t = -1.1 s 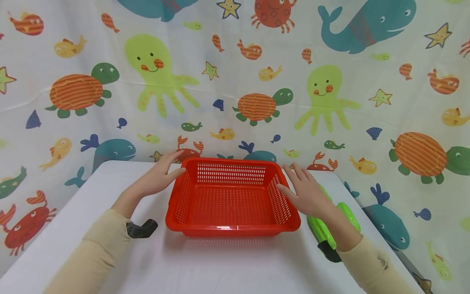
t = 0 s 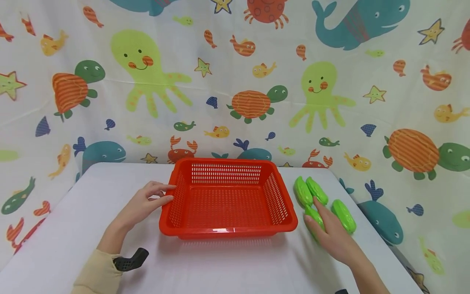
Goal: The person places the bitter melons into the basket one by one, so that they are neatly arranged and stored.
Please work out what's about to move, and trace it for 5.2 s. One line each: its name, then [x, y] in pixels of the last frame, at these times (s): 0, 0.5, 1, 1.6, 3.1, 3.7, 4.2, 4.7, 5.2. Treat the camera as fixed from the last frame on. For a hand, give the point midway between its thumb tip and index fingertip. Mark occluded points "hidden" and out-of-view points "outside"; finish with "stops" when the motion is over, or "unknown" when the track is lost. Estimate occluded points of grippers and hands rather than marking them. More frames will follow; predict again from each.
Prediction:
green bitter melon: [344, 216] [344, 216] [344, 216] [342, 216] [306, 180] [263, 170] [237, 164] [224, 164] [211, 167]
right hand: [306, 207] [327, 210] [340, 210] [335, 212] [303, 172] [256, 168] [229, 160] [215, 159] [199, 164]

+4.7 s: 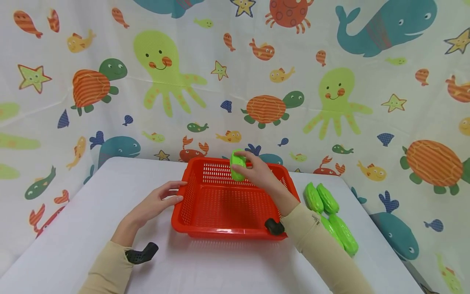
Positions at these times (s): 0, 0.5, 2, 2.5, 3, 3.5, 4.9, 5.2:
green bitter melon: [238, 166] [224, 168] [204, 198] stops
right hand: [229, 160] [213, 164] [195, 196] [194, 197] [201, 190] [227, 176] [337, 218] [337, 223]

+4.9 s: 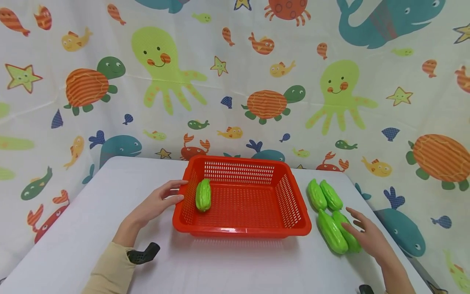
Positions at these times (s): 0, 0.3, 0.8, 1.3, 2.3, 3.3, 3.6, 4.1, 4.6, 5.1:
green bitter melon: [347, 231] [347, 231] [346, 231] [345, 231] [346, 214] [294, 175] [282, 161] [265, 152] [253, 157] [243, 160]
right hand: [340, 216] [340, 220] [340, 223] [339, 224] [343, 207] [291, 171] [279, 157] [261, 149] [248, 154] [236, 157]

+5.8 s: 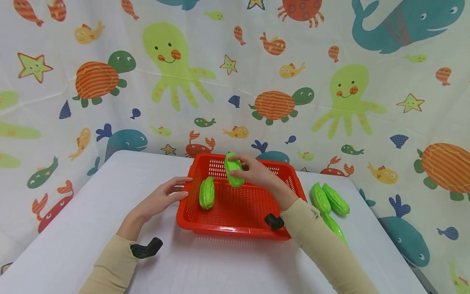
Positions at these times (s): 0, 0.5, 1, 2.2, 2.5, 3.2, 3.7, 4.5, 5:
green bitter melon: [234, 170] [227, 183] [224, 191] stops
right hand: [224, 167] [216, 181] [214, 189] [213, 193] [213, 191] [232, 176] [267, 183] [313, 204] [328, 221]

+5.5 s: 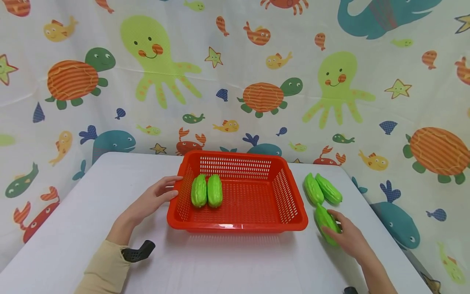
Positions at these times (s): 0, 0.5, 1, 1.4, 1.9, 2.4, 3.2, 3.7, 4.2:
green bitter melon: [327, 225] [328, 224] [328, 221] [327, 212] [321, 199] [316, 182] [276, 156] [261, 153] [248, 158]
right hand: [321, 221] [321, 218] [319, 215] [319, 208] [318, 195] [315, 177] [272, 153] [257, 148] [244, 152]

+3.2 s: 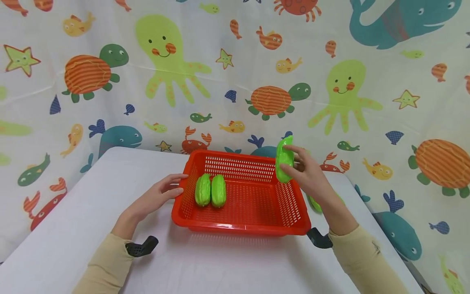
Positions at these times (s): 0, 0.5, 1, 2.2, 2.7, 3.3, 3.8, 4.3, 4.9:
green bitter melon: [284, 160] [270, 156] [256, 160] [236, 185] [235, 189] stops
right hand: [278, 156] [264, 150] [250, 153] [227, 182] [225, 185] stops

